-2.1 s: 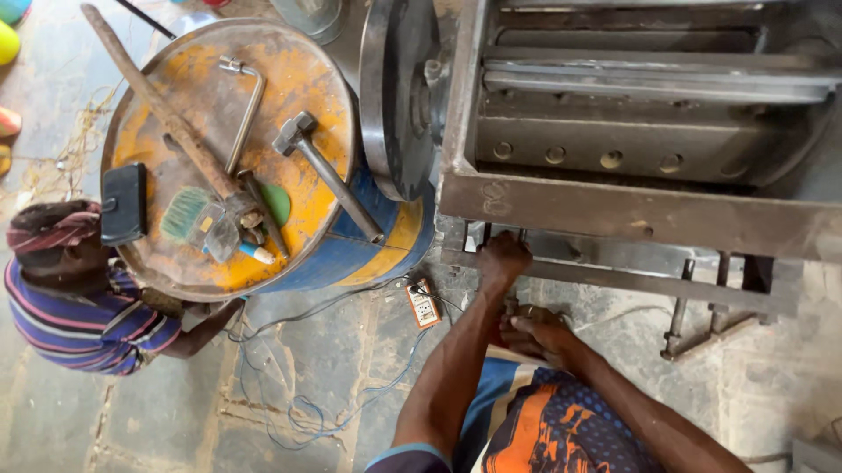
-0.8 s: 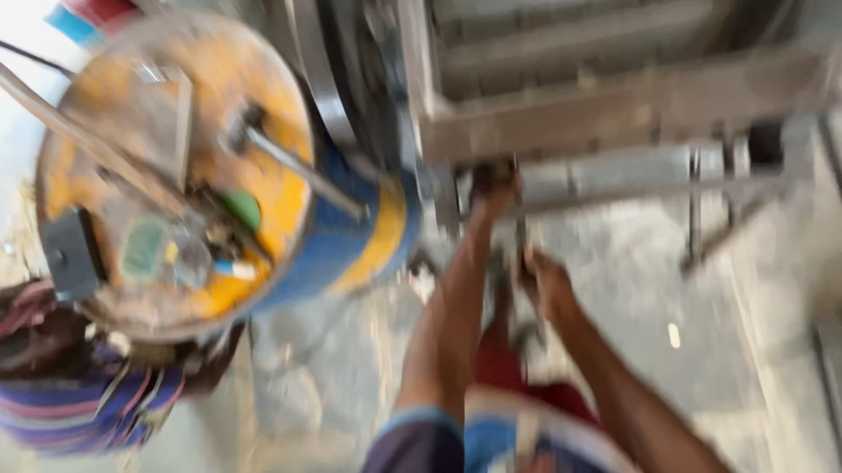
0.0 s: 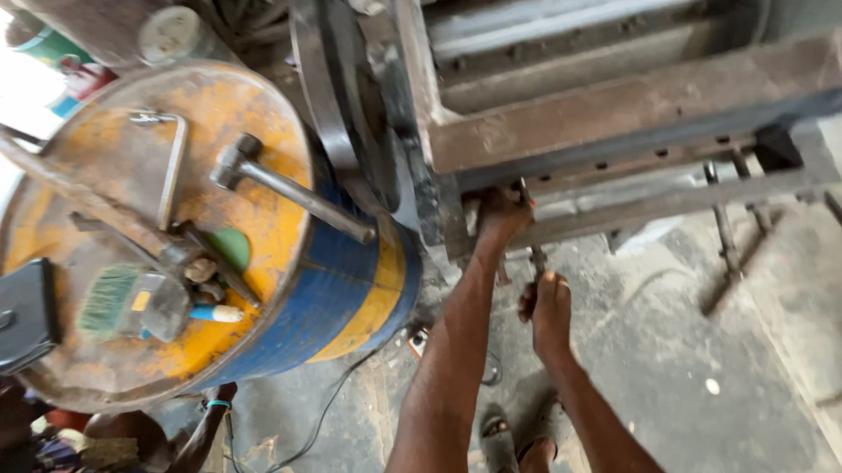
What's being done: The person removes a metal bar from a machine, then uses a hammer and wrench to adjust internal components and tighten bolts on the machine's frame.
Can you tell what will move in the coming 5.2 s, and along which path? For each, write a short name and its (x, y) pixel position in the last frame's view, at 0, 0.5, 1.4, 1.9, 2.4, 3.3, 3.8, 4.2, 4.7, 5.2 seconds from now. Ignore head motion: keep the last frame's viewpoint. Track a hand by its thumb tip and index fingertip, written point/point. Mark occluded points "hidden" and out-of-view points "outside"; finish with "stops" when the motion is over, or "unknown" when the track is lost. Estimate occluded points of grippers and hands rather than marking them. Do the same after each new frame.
long steel hex bolt: (533, 236) (532, 240) (535, 236) (534, 237) (540, 237) (536, 231) stops
left hand: (530, 197)/(508, 194) (530, 205)/(508, 198) (535, 203)/(513, 192) (534, 204)/(516, 202) (543, 208)/(520, 202) (531, 206)/(502, 202) (530, 201)/(507, 196) stops
right hand: (550, 272)/(534, 288) (561, 269)/(526, 285) (564, 270)/(528, 288) (548, 270)/(533, 286) (568, 269)/(534, 283) (562, 259)/(528, 282) (550, 265)/(546, 269) (557, 262)/(540, 284) (552, 256)/(553, 264) (560, 257)/(536, 276)

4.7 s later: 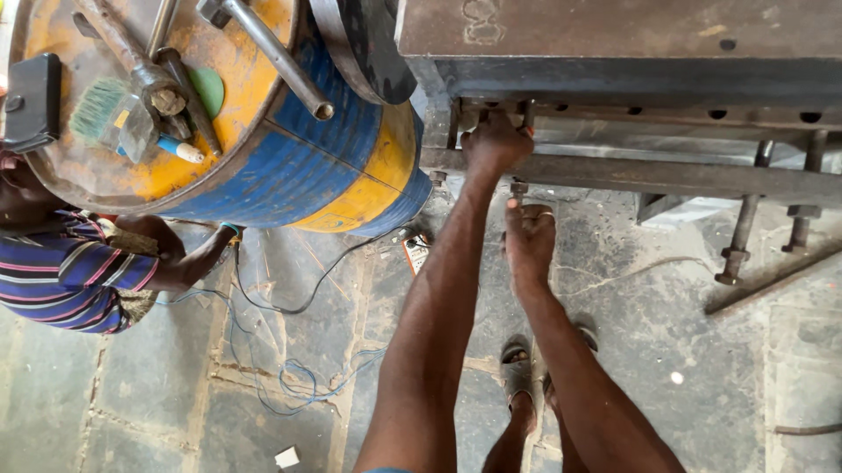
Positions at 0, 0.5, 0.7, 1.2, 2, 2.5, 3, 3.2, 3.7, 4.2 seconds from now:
long steel hex bolt: (746, 213) (746, 213) (746, 213) (746, 213) (746, 213) (746, 213) (746, 213) (746, 213) (748, 209) (743, 176)
left hand: (530, 129)/(498, 114) (527, 130)/(492, 112) (533, 127)/(499, 112) (528, 132)/(499, 112) (533, 135)/(498, 112) (529, 128)/(495, 118) (524, 129)/(490, 112) (529, 121)/(489, 105) (735, 165)/(712, 162) (743, 154)/(691, 129)
right hand: (513, 197)/(518, 207) (525, 201)/(496, 215) (512, 196)/(500, 214) (523, 197)/(497, 213) (530, 208)/(490, 220) (517, 198)/(502, 209) (524, 190)/(498, 208) (527, 186)/(496, 201) (712, 268)/(736, 272) (744, 238)/(739, 235)

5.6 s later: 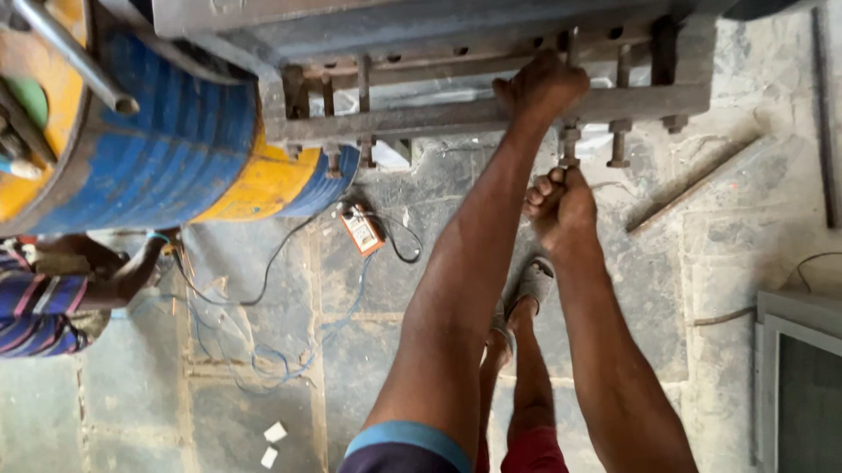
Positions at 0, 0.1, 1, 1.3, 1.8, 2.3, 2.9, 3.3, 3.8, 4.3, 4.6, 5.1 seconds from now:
long steel hex bolt: (571, 102) (573, 100) (569, 107) (563, 102) (566, 92) (564, 93) (563, 98) (556, 94) (556, 91) (558, 67) stops
left hand: (579, 77)/(556, 68) (576, 81)/(543, 58) (579, 72)/(541, 60) (572, 78)/(532, 51) (569, 77)/(523, 39) (574, 68)/(528, 50) (571, 80)/(543, 66) (571, 81)/(546, 80) (571, 66)/(547, 72) (398, 85)/(394, 64) (39, 41)/(34, 14) outside
right hand: (580, 164)/(556, 176) (590, 170)/(555, 174) (573, 162)/(563, 163) (606, 154)/(566, 160) (583, 151)/(545, 156) (579, 146)/(553, 159) (583, 142)/(549, 155) (556, 143)/(552, 160) (569, 142)/(545, 158) (425, 90)/(428, 83) (44, 13)/(58, 14) outside

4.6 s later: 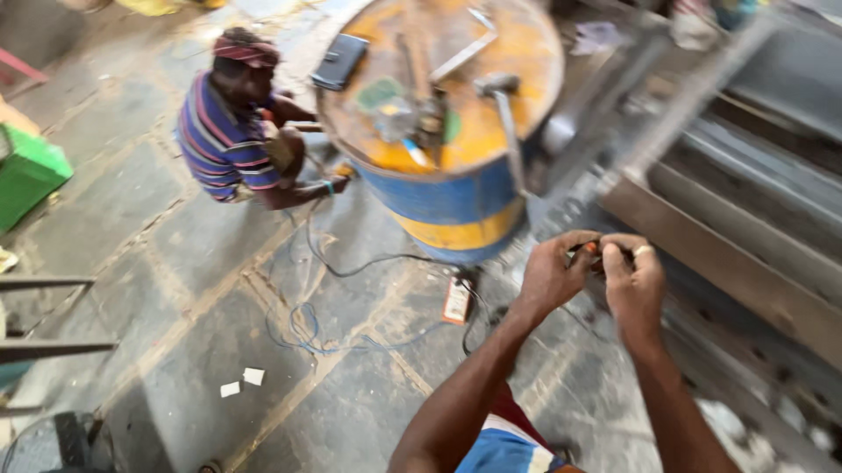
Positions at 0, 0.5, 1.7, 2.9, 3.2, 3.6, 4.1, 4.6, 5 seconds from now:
left hand: (588, 244)/(593, 230) (430, 131)/(427, 120) (775, 307)/(781, 288) outside outside outside outside outside outside
right hand: (609, 245)/(604, 239) (449, 133)/(448, 128) (760, 321)/(784, 303) outside outside outside outside outside outside

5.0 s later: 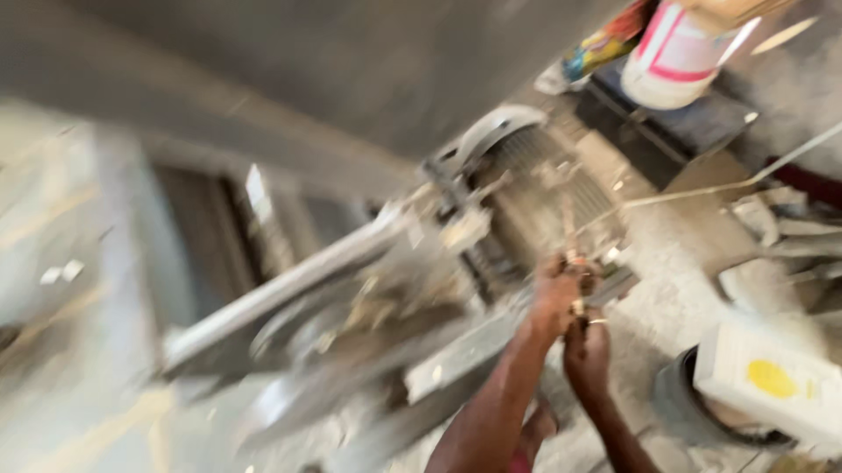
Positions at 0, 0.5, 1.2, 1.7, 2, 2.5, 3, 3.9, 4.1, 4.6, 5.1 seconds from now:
long steel hex bolt: (80, 203) (80, 203) (80, 203) (80, 203) (80, 203) (80, 203) (126, 171) (189, 200) (180, 198) (165, 188) (165, 188)
double-ended ring wrench: (571, 250) (430, 383) outside (140, 280) (162, 270) (141, 264) (113, 253) hidden hidden (131, 304) (101, 368)
left hand: (584, 264)/(589, 263) (442, 440)/(463, 445) outside (163, 221)/(179, 212) (185, 219)/(201, 209) (155, 202)/(175, 211) (142, 199)/(146, 197) (117, 202)/(121, 201) (110, 196)/(119, 195) (132, 245)/(141, 242) (168, 314)/(179, 312)
right hand: (576, 319)/(578, 310) outside/(436, 470) (18, 378)/(36, 374) (99, 297)/(107, 304) (121, 278)/(136, 286) (122, 290)/(142, 292) (92, 277)/(104, 290) (212, 300)/(223, 302) (206, 293)/(215, 296) (141, 346)/(144, 345) (30, 401)/(53, 401)

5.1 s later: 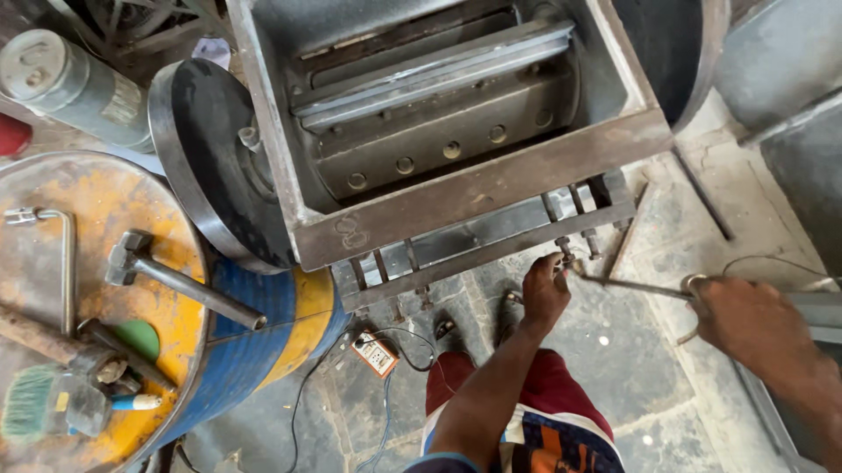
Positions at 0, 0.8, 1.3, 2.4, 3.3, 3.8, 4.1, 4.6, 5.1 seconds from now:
long steel hex bolt: (556, 229) (560, 227) (571, 225) (549, 239) (566, 227) (549, 229) (536, 229) (548, 222) (553, 223)
double-ended ring wrench: (645, 288) (643, 274) (646, 282) (604, 275) (600, 299) (644, 254) (649, 197) (655, 192) (668, 262)
left hand: (563, 271)/(563, 254) (562, 264)/(560, 259) (557, 265)/(557, 260) (570, 269)/(562, 263) (560, 271)/(549, 254) (564, 244)/(560, 245) (550, 247)/(536, 245) (557, 235)/(564, 238) (552, 255)/(555, 251)
right hand: (705, 313)/(698, 300) (703, 284)/(703, 277) (708, 298)/(704, 283) (622, 276)/(628, 270) (620, 311)/(616, 304) (622, 308)/(615, 308) (620, 266)/(616, 269) (633, 269)/(626, 272) (718, 298)/(704, 298)

